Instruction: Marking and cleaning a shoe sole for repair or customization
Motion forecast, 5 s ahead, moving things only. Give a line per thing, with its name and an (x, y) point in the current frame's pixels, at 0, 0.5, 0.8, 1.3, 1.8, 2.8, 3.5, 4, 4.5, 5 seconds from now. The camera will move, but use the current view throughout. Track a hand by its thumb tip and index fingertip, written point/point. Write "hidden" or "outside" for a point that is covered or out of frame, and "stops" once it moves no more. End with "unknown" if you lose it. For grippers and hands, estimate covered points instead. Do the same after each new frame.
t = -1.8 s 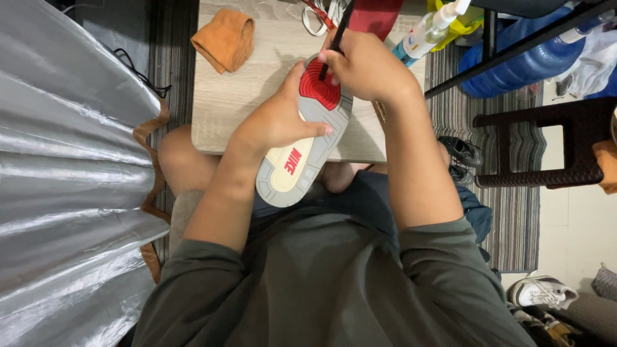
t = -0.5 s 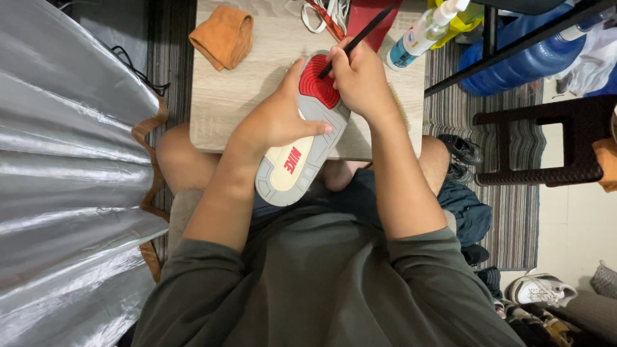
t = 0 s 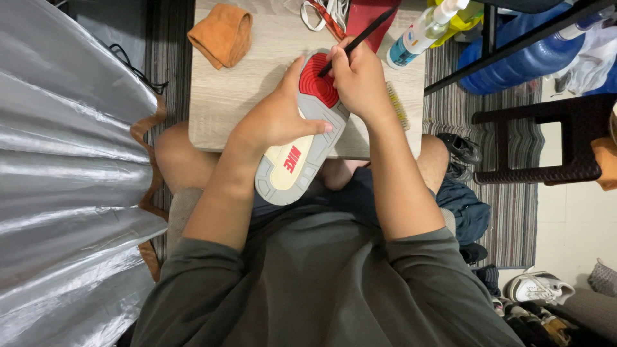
thin black pick tool: (356, 42) (357, 43) (358, 43) (359, 43) (360, 44) (361, 44) (356, 44) (351, 42) (329, 51) (323, 68)
left hand: (331, 129)/(297, 57) (332, 129)/(297, 57) (332, 129)/(297, 58) (332, 129)/(297, 57) (332, 129)/(299, 58) (331, 130)/(299, 58) (331, 129)/(298, 57) (333, 130)/(300, 58) (332, 130)/(298, 56) (330, 130)/(318, 62)
right hand: (338, 49)/(332, 58) (339, 50)/(333, 59) (339, 51)/(332, 60) (339, 51)/(332, 60) (339, 51)/(333, 60) (338, 52)/(334, 62) (332, 55)/(332, 60) (330, 56)/(329, 62) (316, 71)/(312, 76) (315, 87)/(310, 90)

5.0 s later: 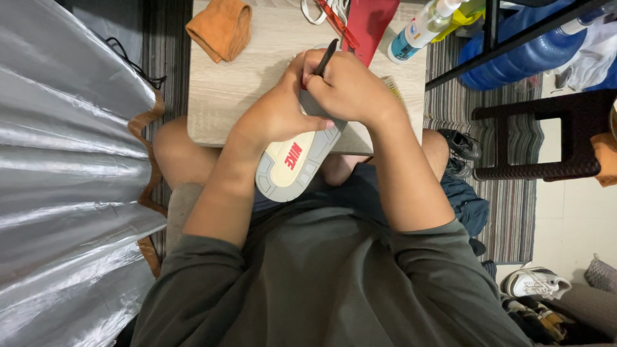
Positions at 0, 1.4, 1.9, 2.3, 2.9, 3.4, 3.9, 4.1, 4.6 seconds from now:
thin black pick tool: (324, 62) (371, 38) (395, 68) (385, 69) (373, 79) (365, 80) (362, 73) (358, 56) (345, 41)
left hand: (331, 125)/(319, 55) (330, 125)/(299, 52) (331, 123)/(299, 52) (330, 123)/(298, 51) (330, 124)/(294, 53) (331, 124)/(296, 53) stops
right hand: (315, 80)/(310, 84) (342, 51)/(343, 50) (371, 67)/(370, 66) (368, 64)/(363, 65) (354, 73)/(353, 75) (347, 73)/(344, 76) (344, 71)/(339, 71) (337, 58)/(335, 61) (322, 55)/(326, 61)

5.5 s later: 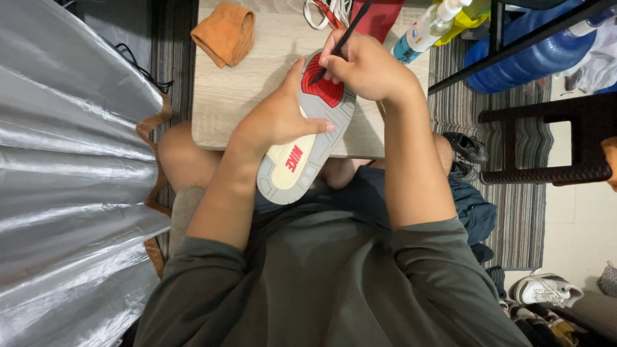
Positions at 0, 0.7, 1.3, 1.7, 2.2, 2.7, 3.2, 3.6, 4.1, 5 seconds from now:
thin black pick tool: (342, 40) (349, 36) (363, 42) (357, 38) (367, 45) (374, 60) (372, 70) (382, 70) (383, 73) (389, 73)
right hand: (327, 60)/(325, 64) (332, 50)/(334, 57) (339, 51)/(343, 60) (335, 49)/(336, 59) (342, 51)/(341, 62) (350, 59)/(347, 71) (343, 69)/(343, 82) (357, 65)/(355, 74) (363, 71)/(366, 71) (372, 70)/(372, 71)

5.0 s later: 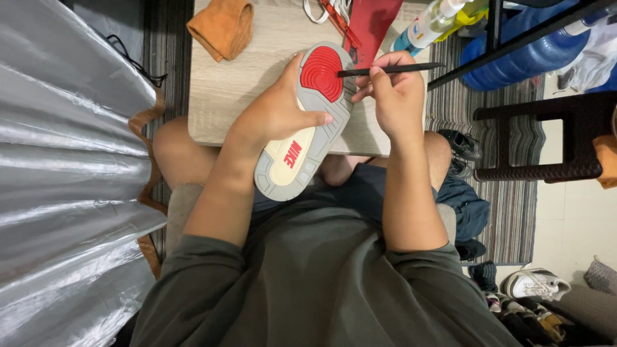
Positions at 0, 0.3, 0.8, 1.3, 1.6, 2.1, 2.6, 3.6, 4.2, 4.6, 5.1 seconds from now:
thin black pick tool: (391, 69) (385, 69) (369, 62) (368, 68) (368, 55) (368, 44) (355, 53) (366, 53) (355, 68) (352, 75) (363, 60)
left hand: (331, 119)/(300, 51) (331, 120)/(298, 52) (332, 121)/(316, 53) (332, 119)/(305, 49) (331, 120)/(302, 52) (330, 121)/(301, 51) (331, 121)/(299, 53) (330, 120)/(307, 51) (329, 121)/(302, 53) (328, 119)/(308, 51) (331, 121)/(302, 52)
right hand: (374, 66)/(375, 67) (370, 66)/(369, 69) (357, 64)/(351, 67) (355, 70)/(352, 73) (349, 56)/(351, 65) (351, 47)/(351, 59) (331, 65)/(336, 69) (345, 58)/(347, 63) (333, 71)/(338, 77) (332, 74)/(337, 79) (343, 65)/(346, 68)

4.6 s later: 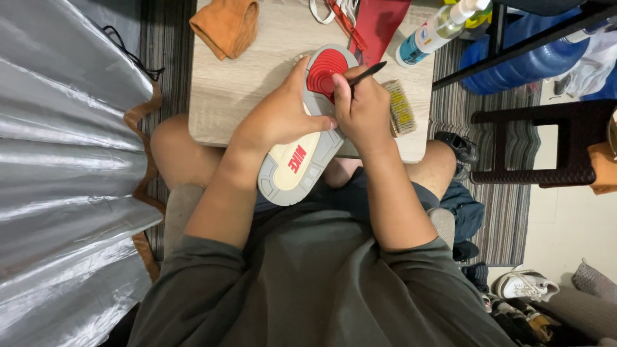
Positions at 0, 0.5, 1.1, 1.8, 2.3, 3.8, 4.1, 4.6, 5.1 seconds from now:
Nike sneaker with gray and red sole: (308, 125) (308, 125) (310, 124) (309, 123) (309, 124) (306, 129) (305, 125) (307, 122) (283, 101)
thin black pick tool: (360, 78) (372, 64) (373, 41) (390, 50) (385, 67) (350, 45) (376, 57) (398, 65) (389, 70)
left hand: (334, 123)/(316, 52) (337, 124)/(309, 53) (337, 122)/(320, 53) (337, 122)/(315, 52) (336, 122)/(306, 52) (347, 129)/(314, 53) (336, 119)/(305, 49) (322, 182)/(300, 108) (257, 137)/(280, 78)
right hand: (340, 77)/(345, 81) (351, 68)/(354, 71) (350, 57)/(354, 60) (367, 53)/(357, 61) (362, 67)/(351, 98) (332, 59)/(333, 57) (353, 55)/(348, 52) (365, 60)/(370, 56) (360, 68)/(357, 67)

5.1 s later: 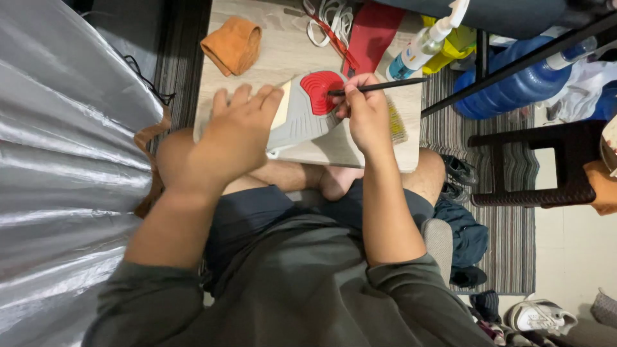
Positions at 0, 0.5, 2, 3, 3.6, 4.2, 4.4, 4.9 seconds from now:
Nike sneaker with gray and red sole: (281, 114) (272, 102) stops
thin black pick tool: (378, 87) (382, 127) (371, 89) (331, 68) (334, 64) (341, 65) (346, 62) (360, 73)
left hand: (256, 147)/(278, 93) (306, 147)/(285, 66) (304, 73)/(288, 83) stops
right hand: (351, 86)/(348, 85) (375, 109)/(368, 99) (348, 89)/(346, 93) (315, 79)/(313, 82) (318, 75)/(315, 79) (322, 76)/(321, 79) (327, 74)/(324, 79) (337, 79)/(334, 82)

